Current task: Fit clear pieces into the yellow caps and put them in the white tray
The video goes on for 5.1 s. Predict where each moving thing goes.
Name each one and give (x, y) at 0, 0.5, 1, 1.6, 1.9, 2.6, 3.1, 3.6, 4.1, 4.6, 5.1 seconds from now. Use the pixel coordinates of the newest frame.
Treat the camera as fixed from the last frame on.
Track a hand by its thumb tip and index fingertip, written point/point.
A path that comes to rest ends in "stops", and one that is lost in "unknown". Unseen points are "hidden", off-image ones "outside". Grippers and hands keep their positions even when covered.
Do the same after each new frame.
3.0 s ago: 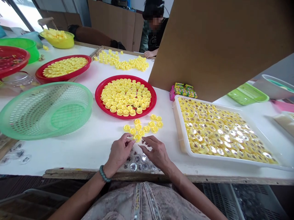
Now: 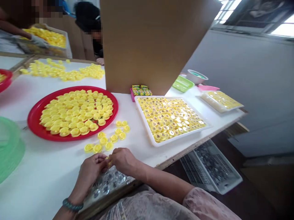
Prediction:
yellow cap: (108, 161) (133, 145) (173, 127) hidden hidden hidden hidden hidden hidden hidden hidden
yellow cap: (97, 148) (97, 148) (97, 148) (97, 148) (97, 148) (97, 148) (97, 148) (97, 148) (97, 148) (97, 148) (100, 153)
clear plastic piece: (109, 159) (134, 144) (173, 126) hidden hidden hidden hidden hidden hidden hidden hidden
clear plastic piece: hidden hidden hidden hidden hidden (110, 163) (106, 161) (107, 161) (103, 162) (108, 152) (105, 152)
left hand: (112, 158)/(109, 159) (107, 157)/(104, 154) (101, 162)/(98, 160) (113, 168)/(114, 165) (113, 174)/(116, 172) (106, 164)/(108, 166) (106, 162)/(106, 157) (106, 161)/(105, 155) (103, 161)/(103, 161) (95, 155)/(96, 157) (87, 162)/(92, 162)
right hand: (113, 163)/(112, 164) (135, 147)/(132, 142) (172, 127)/(172, 125) (140, 160)/(134, 156) (135, 163)/(131, 158) (113, 162)/(112, 162) (111, 165)/(105, 158) (108, 164)/(109, 159) (102, 170)/(101, 161) (108, 157)/(105, 150) (106, 156)/(101, 153)

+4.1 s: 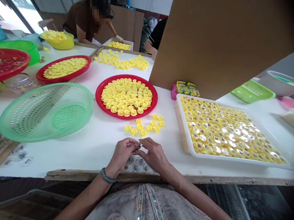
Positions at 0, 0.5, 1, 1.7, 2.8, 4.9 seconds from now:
yellow cap: (134, 131) (134, 131) (135, 136) (135, 137) (135, 142) (214, 147)
clear plastic piece: (140, 145) (144, 138) (142, 137) (135, 136) (135, 140) (216, 147)
left hand: (140, 144)/(139, 144) (133, 136)/(132, 137) (126, 138)/(129, 140) (130, 138)/(133, 138) (131, 139)/(135, 139) (136, 136)/(131, 134)
right hand: (138, 151)/(138, 143) (143, 143)/(142, 135) (142, 141)/(139, 136) (138, 138)/(136, 138) (136, 144)/(135, 142) (216, 150)/(215, 145)

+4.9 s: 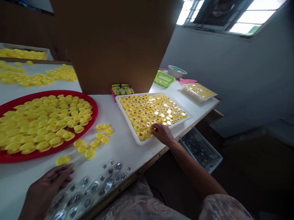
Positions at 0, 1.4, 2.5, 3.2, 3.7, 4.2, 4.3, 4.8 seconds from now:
yellow cap: (90, 154) (90, 154) (90, 154) (90, 154) (97, 157) (100, 158) stops
clear plastic piece: hidden (91, 167) (93, 163) (104, 154) (101, 154) (101, 156) stops
left hand: (73, 166)/(71, 165) (88, 167)/(93, 163) (92, 163)/(90, 164) (92, 159)/(94, 160) (90, 157)/(94, 157) (100, 162)/(103, 157) (100, 160)/(101, 157) (97, 163)/(98, 157)
right hand: (153, 131)/(152, 127) (99, 174)/(98, 175) (94, 165)/(91, 159) (104, 158)/(101, 151) (101, 158)/(97, 152) (103, 159)/(97, 153) stops

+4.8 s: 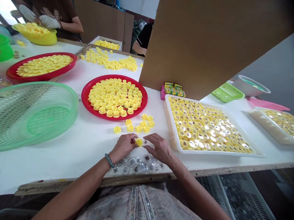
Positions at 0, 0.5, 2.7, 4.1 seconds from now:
yellow cap: (139, 142) (140, 142) (152, 142) hidden
clear plastic piece: (145, 142) (140, 140) (153, 142) hidden
left hand: (139, 145)/(140, 140) (138, 142)/(140, 140) (143, 139)/(139, 135) (141, 145)/(143, 145)
right hand: (145, 146)/(143, 139) (145, 142)/(140, 142) (152, 145)/(153, 140) (148, 148)/(146, 145)

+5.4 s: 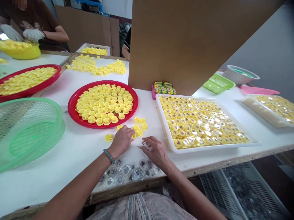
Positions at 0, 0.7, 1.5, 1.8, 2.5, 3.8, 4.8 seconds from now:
yellow cap: (133, 136) (135, 148) (137, 150) (138, 148) (136, 151) (138, 148) (139, 148)
clear plastic piece: (144, 144) (136, 146) (137, 149) (137, 148) (136, 150) (138, 147) (138, 148)
left hand: (134, 138)/(137, 135) (133, 148)/(137, 141) (137, 147)/(135, 145) (137, 147)/(137, 147) (138, 147)/(136, 146) (137, 148)/(138, 146) (135, 150)/(138, 149)
right hand: (142, 146)/(141, 139) (136, 150)/(138, 149) (137, 151)/(136, 149) (140, 150)/(137, 145) (138, 150)/(137, 149) (137, 151)/(135, 146) (141, 150)/(138, 145)

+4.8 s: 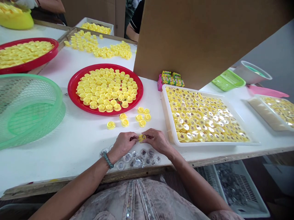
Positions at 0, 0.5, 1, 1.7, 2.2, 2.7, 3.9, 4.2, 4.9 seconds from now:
yellow cap: (141, 138) (142, 140) (141, 140) (142, 142) (143, 141) (216, 127) hidden hidden hidden
clear plastic piece: (141, 137) (143, 140) (142, 140) (143, 141) (143, 141) (217, 127) hidden hidden hidden
clear plastic piece: hidden hidden hidden hidden hidden hidden (144, 154) (144, 153) (139, 138)
left hand: (138, 140)/(141, 139) (138, 139)/(141, 139) (136, 139)/(141, 139) (144, 140)/(141, 138) (145, 140)/(140, 137) unknown
right hand: (143, 140)/(141, 135) (144, 142)/(143, 138) (142, 143)/(142, 138) (143, 143)/(145, 142) (145, 143)/(145, 142) (212, 128)/(211, 124) (147, 155)/(141, 150) (143, 157)/(140, 151) (138, 139)/(140, 138)

